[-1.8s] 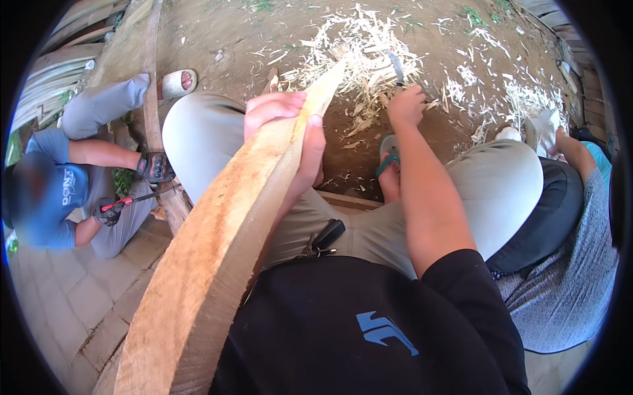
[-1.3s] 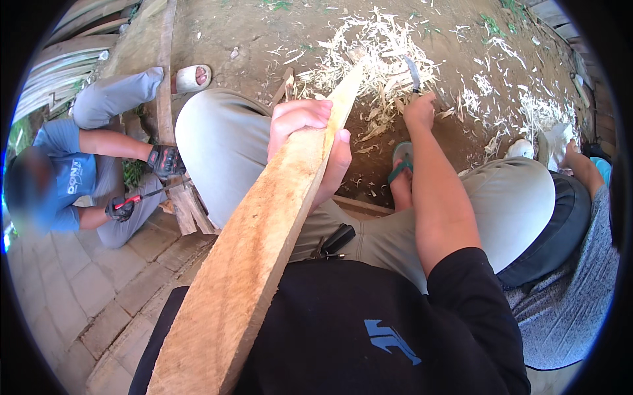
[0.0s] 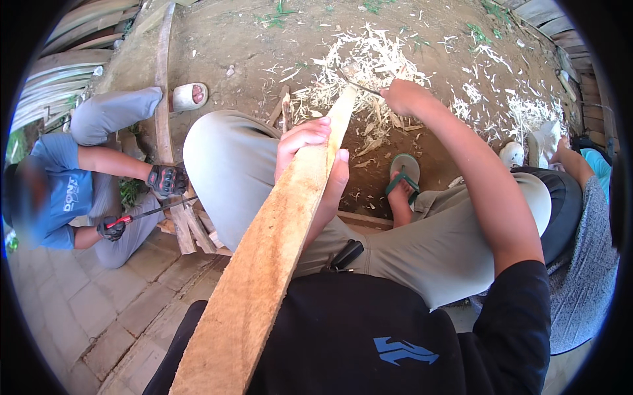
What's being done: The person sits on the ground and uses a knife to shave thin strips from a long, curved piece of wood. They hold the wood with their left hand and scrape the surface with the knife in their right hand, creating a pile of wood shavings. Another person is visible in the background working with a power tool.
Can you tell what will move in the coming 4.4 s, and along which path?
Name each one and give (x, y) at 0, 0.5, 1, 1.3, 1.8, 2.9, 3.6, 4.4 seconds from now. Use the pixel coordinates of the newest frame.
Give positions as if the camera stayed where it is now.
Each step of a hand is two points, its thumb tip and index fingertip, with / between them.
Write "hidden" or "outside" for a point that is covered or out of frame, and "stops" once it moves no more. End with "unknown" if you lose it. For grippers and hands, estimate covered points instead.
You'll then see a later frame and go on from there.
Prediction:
long tapered wooden stake: (277, 235) (277, 222) (278, 225) (270, 226) (269, 222) (276, 225) (264, 217) (267, 221)
knife with dark metal blade: (368, 90) (362, 87) (359, 87) (354, 83) (359, 86) (363, 82) (357, 82) (362, 88)
left hand: (339, 153)/(319, 135) (344, 147)/(319, 128) (341, 143)/(315, 124) (340, 145)/(315, 124) (336, 144)/(311, 124) (340, 145)/(317, 123) (333, 141)/(308, 120) (338, 139)/(311, 119)
right hand: (393, 97)/(396, 97) (381, 105)/(377, 100) (383, 96)/(381, 91) (373, 97)/(369, 93) (381, 84)/(381, 82) (382, 88)/(382, 86) (375, 89)/(372, 89) (379, 93)/(379, 90)

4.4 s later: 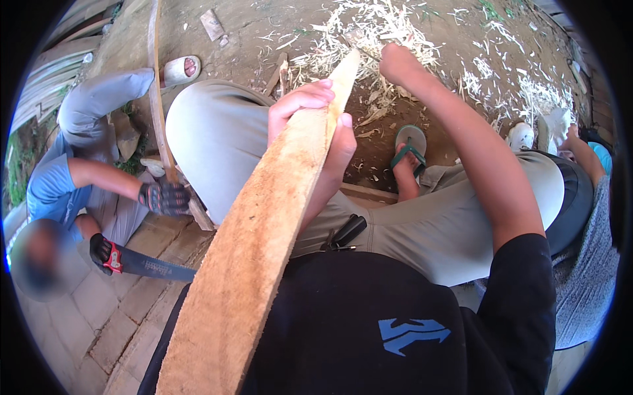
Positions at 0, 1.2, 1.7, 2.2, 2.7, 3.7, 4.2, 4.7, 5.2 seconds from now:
long tapered wooden stake: (269, 209) (261, 208) (247, 196) (260, 205) (260, 203) (266, 206) (256, 201) stops
knife with dark metal blade: (371, 56) (371, 62) (366, 58) (380, 71) (373, 61) (372, 59) stops
left hand: (347, 118)/(317, 97) (336, 119)/(314, 98) (331, 113)/(309, 91) (337, 118)/(314, 97) (349, 121)/(314, 98) (344, 120)/(320, 98) stops
right hand: (389, 63)/(389, 60) (395, 70)/(392, 66) (385, 77)/(381, 75) (396, 90)/(396, 86) (395, 76)/(393, 71) (394, 71)/(392, 67) (389, 71)/(384, 70) (389, 63)/(387, 57) (388, 64)/(386, 60)

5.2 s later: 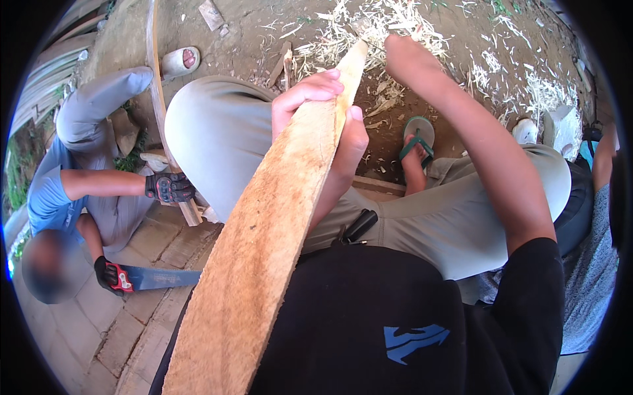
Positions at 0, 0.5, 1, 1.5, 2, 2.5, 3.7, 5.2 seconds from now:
long tapered wooden stake: (275, 205) (285, 212) (274, 210) (287, 208) (265, 204) (227, 191) (233, 195) (233, 198)
left hand: (358, 114)/(326, 89) (360, 118)/(335, 94) (368, 120)/(328, 95) (361, 114)/(334, 91) (356, 109)/(322, 87) (329, 102)/(287, 88) (331, 99)/(288, 84) (333, 104)/(294, 84)
right hand: (397, 55)/(395, 51) (395, 56)/(393, 52) (405, 62)/(400, 56) (388, 90)/(387, 88) (401, 66)/(404, 61) (390, 65)/(389, 57) (400, 55)/(398, 48) (399, 43)/(402, 45)

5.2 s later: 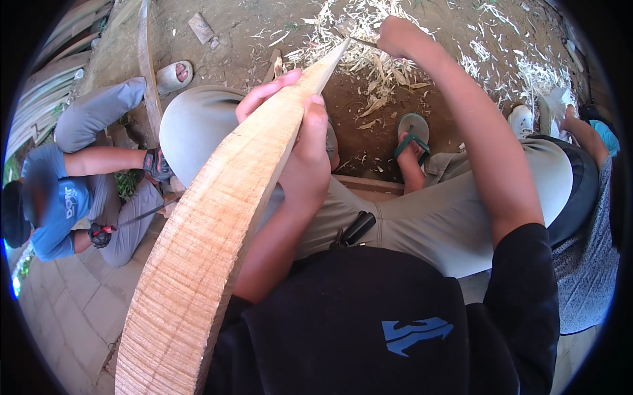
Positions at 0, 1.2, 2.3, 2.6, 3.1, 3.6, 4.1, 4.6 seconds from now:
long tapered wooden stake: (223, 197) (240, 203) (259, 203) (271, 206) (253, 201) (263, 204) (245, 202) (233, 196)
knife with dark metal blade: (365, 42) (352, 46) (359, 49) (365, 48) (364, 50) (364, 44) (361, 49) (358, 48)
left hand: (316, 100)/(276, 83) (324, 105)/(290, 88) (337, 109)/(308, 88) (348, 110)/(325, 86) (334, 106)/(304, 87) (341, 108)/(310, 87) (334, 100)/(294, 86) (326, 94)/(285, 85)
right hand: (385, 40)/(389, 42) (376, 71)/(377, 69) (375, 74)/(376, 68) (378, 63)/(379, 58) (378, 73)/(380, 68) (378, 64)/(378, 59) (376, 69)/(377, 65) (382, 72)/(380, 69)

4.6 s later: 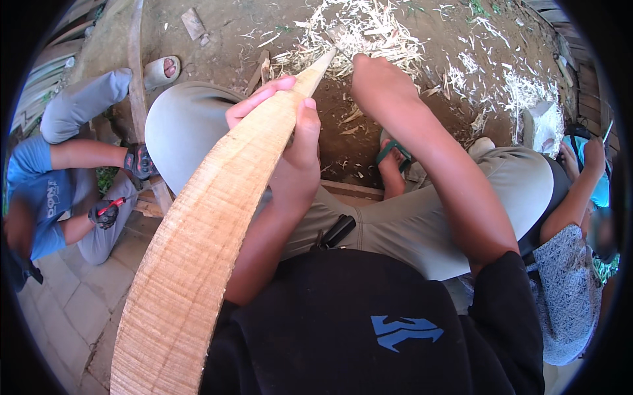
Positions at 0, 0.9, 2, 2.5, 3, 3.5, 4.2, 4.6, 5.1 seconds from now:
long tapered wooden stake: (216, 199) (228, 201) (228, 209) (241, 206) (218, 203) (232, 205) (226, 203) stops
knife with dark metal blade: (345, 54) (352, 58) (334, 63) (340, 63) (334, 60) (337, 61) (334, 60) (334, 59) (339, 61)
left hand: (311, 101)/(272, 91) (311, 108)/(279, 91) (308, 115)/(277, 96) (316, 114)/(288, 96) (304, 110)/(275, 93) (311, 113)/(280, 94) (306, 109)/(273, 93) (306, 113)/(275, 94) (302, 109)/(270, 92)
right hand: (367, 79)/(366, 76) (376, 85)/(374, 80) (364, 97)/(364, 90) (366, 101)/(364, 92) (361, 93)/(360, 85) (361, 94)/(362, 86) (357, 95)/(357, 88) (356, 90)/(356, 86) (369, 90)/(370, 89)

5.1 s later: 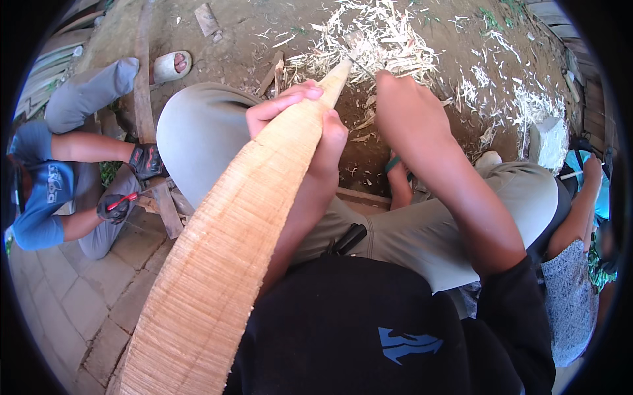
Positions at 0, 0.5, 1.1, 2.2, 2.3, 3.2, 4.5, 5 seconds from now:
right hand: (391, 100)/(391, 98) (378, 95)/(376, 87) (377, 94)/(377, 86) (379, 92)/(380, 89) (380, 90)/(380, 87) (377, 89)/(377, 87) (379, 86)/(377, 86) (390, 86)/(388, 83)

